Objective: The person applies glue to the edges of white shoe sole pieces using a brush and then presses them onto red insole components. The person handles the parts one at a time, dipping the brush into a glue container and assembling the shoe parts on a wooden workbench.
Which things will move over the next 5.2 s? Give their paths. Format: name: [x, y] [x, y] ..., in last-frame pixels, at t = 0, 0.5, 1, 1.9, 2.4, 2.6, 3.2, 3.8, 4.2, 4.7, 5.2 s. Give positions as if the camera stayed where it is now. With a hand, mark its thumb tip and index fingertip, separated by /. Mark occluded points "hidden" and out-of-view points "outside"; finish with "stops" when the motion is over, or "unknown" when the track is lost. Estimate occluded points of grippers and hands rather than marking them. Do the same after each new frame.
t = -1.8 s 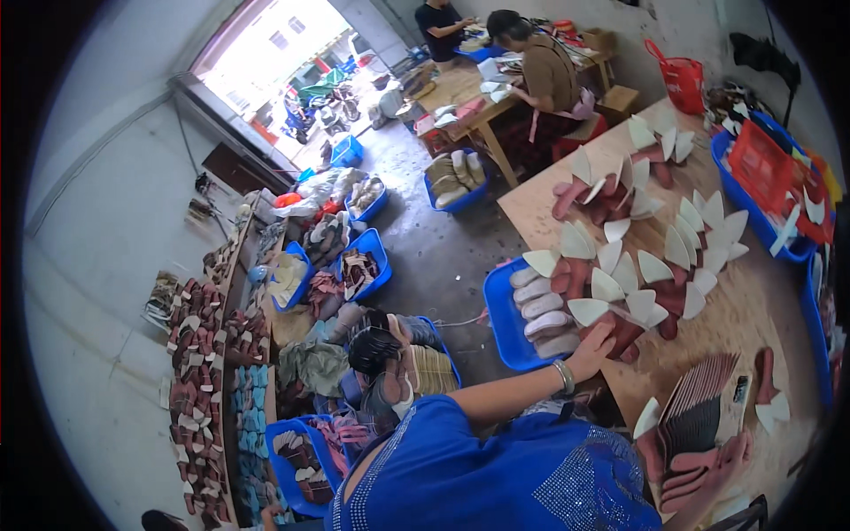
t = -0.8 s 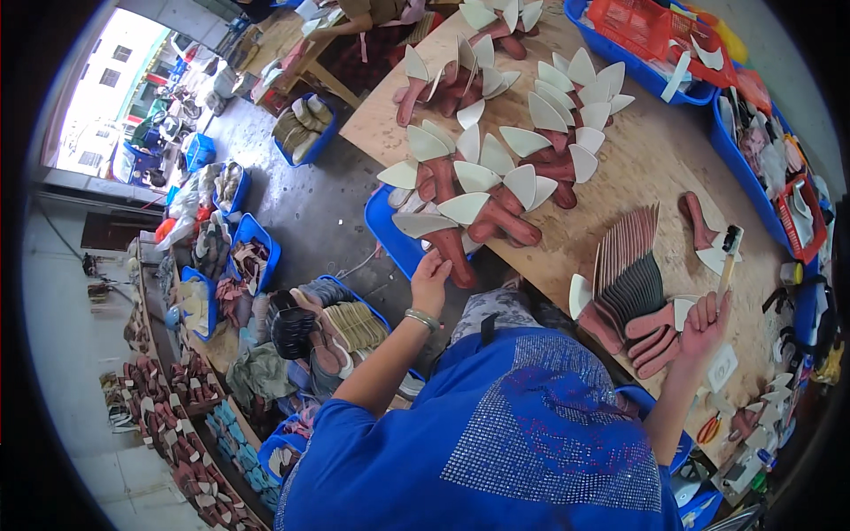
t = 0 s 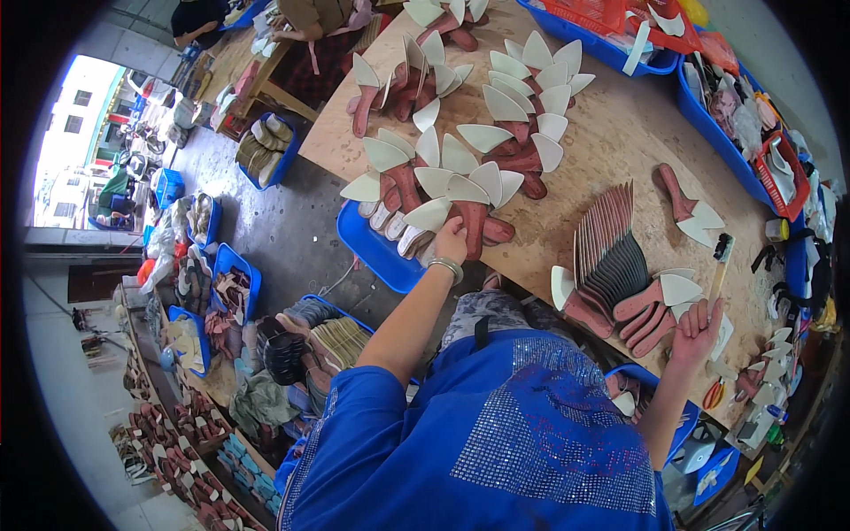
glue brush with pale handle: [719, 269] [713, 270] [715, 274] [719, 370] [680, 413] [679, 389] [682, 373] [680, 374] [688, 357] [693, 336] [733, 362]
red insole with white pointed toe: [471, 215] [475, 213] [473, 213] [491, 218] stops
red insole with white pointed toe: [683, 212] [683, 212] [683, 212] [683, 212] [667, 207] [671, 203] [725, 221] [682, 324] [682, 341] [680, 342] [681, 313]
red insole with white pointed toe: [688, 203] [688, 203] [688, 203] [688, 203] [688, 203] [685, 197] [693, 170] [665, 153] stops
left hand: [465, 229]/[461, 219] [465, 231]/[461, 221] [464, 232]/[453, 224] [661, 207]/[673, 197] [662, 190]/[671, 189] [656, 191]/[669, 185] [729, 208]/[723, 229] [666, 340]/[667, 337] [669, 354]/[668, 355] [666, 357]/[665, 362] [654, 335]/[661, 295]
right hand: [720, 302]/[710, 309] [714, 303]/[705, 306] [715, 307]/[705, 307] [709, 396]/[708, 388] [673, 434]/[670, 426] [676, 408]/[672, 406] [679, 385]/[676, 387] [671, 387]/[671, 389] [682, 383]/[687, 380] [685, 365]/[693, 362] [721, 391]/[725, 385]

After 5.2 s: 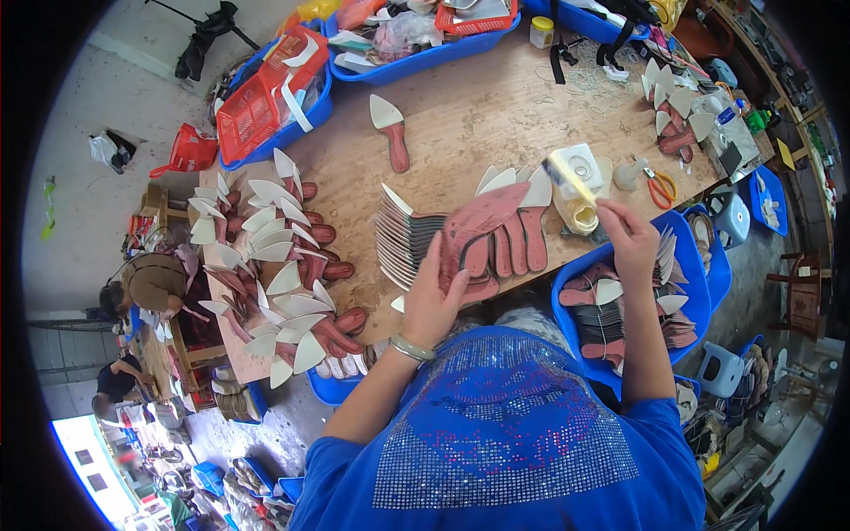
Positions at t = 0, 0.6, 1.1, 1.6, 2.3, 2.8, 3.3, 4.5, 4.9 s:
glue brush with pale handle: [575, 182] [541, 214] [542, 193] [511, 197] [495, 196] [462, 234] [507, 188] [403, 204] [407, 211]
red insole with white pointed toe: [471, 228] [452, 233] [450, 240] [445, 238] [435, 248] [398, 255] [402, 277] [282, 363] [289, 346]
left hand: [465, 273]/[441, 241] [440, 281]/[409, 243] [430, 289]/[406, 249] [422, 282]/[403, 255] [419, 291]/[395, 264] [412, 297]/[375, 274] [416, 318]/[381, 301] [287, 372]/[285, 364] [296, 354]/[297, 348]
right hand: [600, 214]/[599, 204] [568, 236]/[569, 228] [568, 216]/[569, 209] [529, 218]/[532, 213] [520, 218]/[524, 210] [500, 252]/[499, 241] [541, 207]/[536, 197] [435, 225]/[433, 213] [437, 238]/[437, 226]

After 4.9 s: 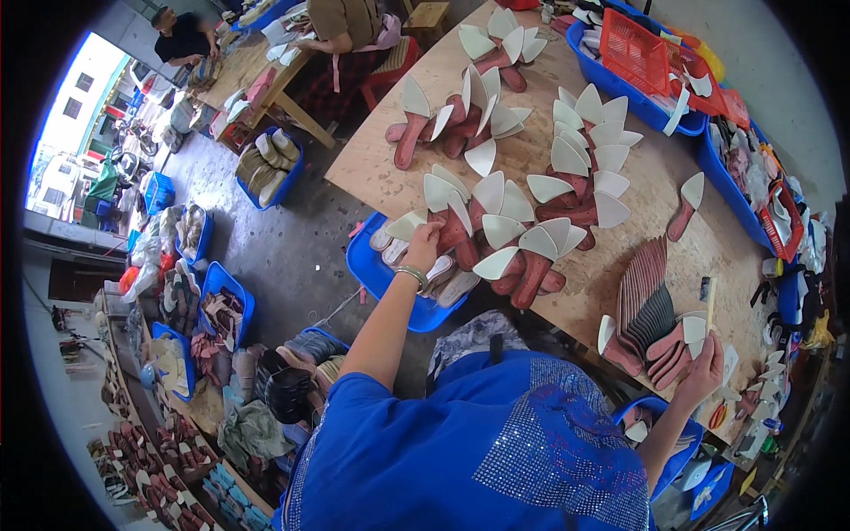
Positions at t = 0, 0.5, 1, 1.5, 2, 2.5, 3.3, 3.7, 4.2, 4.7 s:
glue brush with pale handle: [711, 305] [708, 313] [706, 313] [715, 328] [718, 328] [710, 315] [704, 320] [702, 312] stops
red insole with white pointed toe: [450, 222] [451, 222] [453, 212] [494, 153] [426, 198] [450, 220] [451, 222] [450, 227] [448, 228] [438, 233]
left hand: [437, 230]/[441, 225] [438, 230]/[443, 226] [437, 214]/[441, 206] [473, 168]/[475, 156] [416, 213]/[416, 202] [436, 228]/[438, 224] [433, 233]/[438, 229] [432, 242]/[434, 236] [433, 250]/[434, 245] [428, 245]/[431, 236]
right hand: [711, 342]/[711, 333] [708, 350]/[709, 340] [702, 351]/[704, 343] [710, 364]/[711, 356] [716, 361]/[716, 352] [711, 351]/[712, 341] [701, 357]/[702, 348] [700, 351]/[701, 342] stops

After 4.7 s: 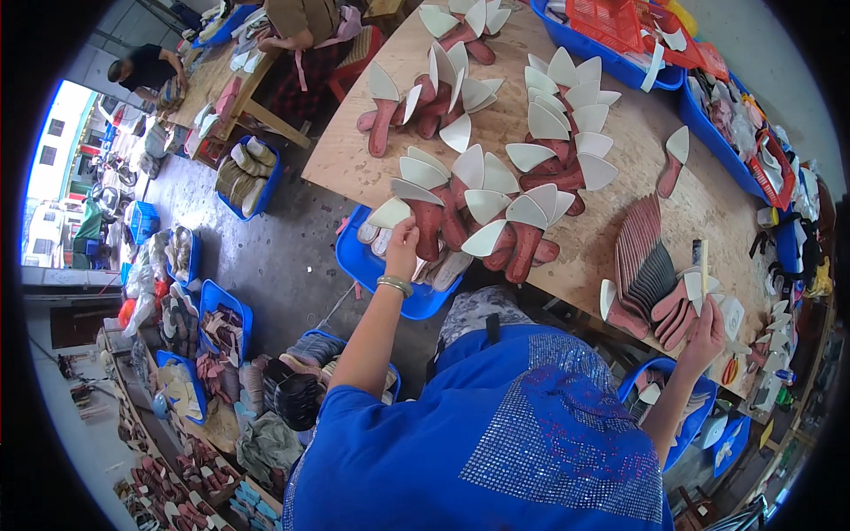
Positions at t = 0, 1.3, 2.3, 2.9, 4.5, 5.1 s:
glue brush with pale handle: [704, 269] [684, 252] [701, 275] [705, 279] [714, 229] [731, 256]
red insole with white pointed toe: [424, 215] [394, 229] [557, 248] [551, 245] [551, 253] [551, 253]
left hand: [415, 229]/[417, 219] [396, 233]/[391, 222] [527, 260]/[537, 244] [527, 260]/[534, 243] [546, 303]/[540, 297] [596, 299]/[579, 307]
right hand: [706, 309]/[706, 297] [697, 283]/[696, 273] [711, 306]/[711, 297] [714, 309]/[713, 299] [724, 255]/[717, 243] [736, 284]/[732, 272]

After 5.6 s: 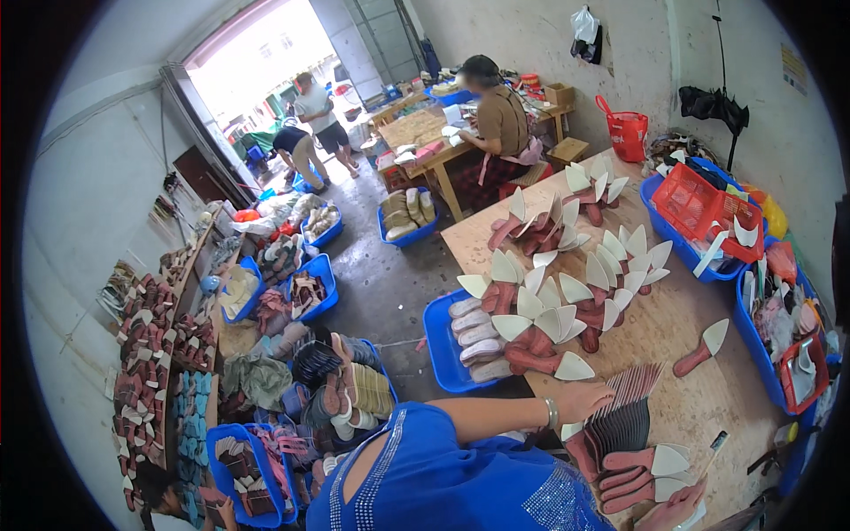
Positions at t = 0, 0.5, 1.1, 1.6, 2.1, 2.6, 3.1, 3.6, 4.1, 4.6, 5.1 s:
glue brush with pale handle: [712, 458] [705, 457] outside outside outside outside [648, 525] [690, 471] [671, 423] [601, 371] [520, 325]
red insole with white pointed toe: [703, 349] [703, 349] [703, 349] [707, 347] [676, 442] [648, 485] [649, 488] [644, 469] [606, 425] [501, 357] [389, 340]
left hand: [606, 401]/[611, 395] [637, 402]/[645, 395] [676, 356]/[676, 345] [698, 363]/[695, 364] [634, 447]/[641, 448] [615, 483]/[605, 494] [613, 490]/[612, 494] [607, 473]/[606, 480] [570, 441]/[574, 449] [498, 394]/[498, 407] [416, 369]/[427, 384]
right hand: [683, 490]/[697, 481] [694, 485]/[697, 477] outside outside outside outside outside [670, 495]/[676, 492] [660, 448]/[668, 444] [602, 405]/[607, 402] [526, 348]/[531, 343]

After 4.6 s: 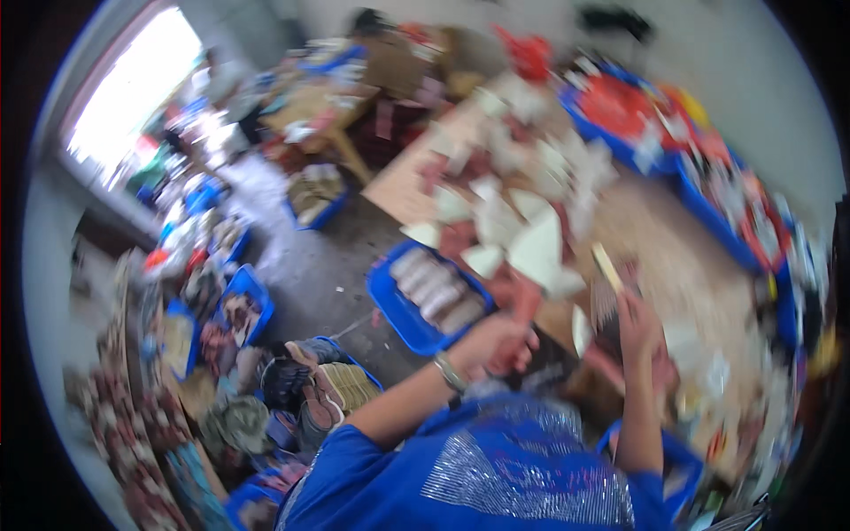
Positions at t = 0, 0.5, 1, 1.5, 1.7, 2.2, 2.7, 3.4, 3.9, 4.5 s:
glue brush with pale handle: [608, 269] [516, 248] [546, 266] [525, 304] [492, 342] [573, 318] [556, 321] [500, 310] [475, 315] [531, 284]
red insole with white pointed toe: [529, 285] [398, 310] [349, 288] [402, 294] [432, 302] [490, 314] [521, 314] [481, 314] [469, 315] [443, 307]
left hand: [525, 329]/[530, 342] [425, 340]/[443, 351] [370, 329]/[332, 300] [399, 332]/[366, 304] [420, 340]/[392, 311] [460, 346]/[446, 308] [479, 337]/[476, 303] [447, 340]/[432, 311] [437, 345]/[420, 317] [422, 341]/[400, 312]
right hand: [622, 301]/[625, 297] [532, 271]/[534, 263] [564, 290]/[564, 279] [551, 346]/[556, 331] [520, 375]/[520, 362] [588, 351]/[592, 343] [575, 358]/[581, 347] [529, 347]/[533, 337] [505, 349]/[508, 342] [552, 306]/[558, 297]

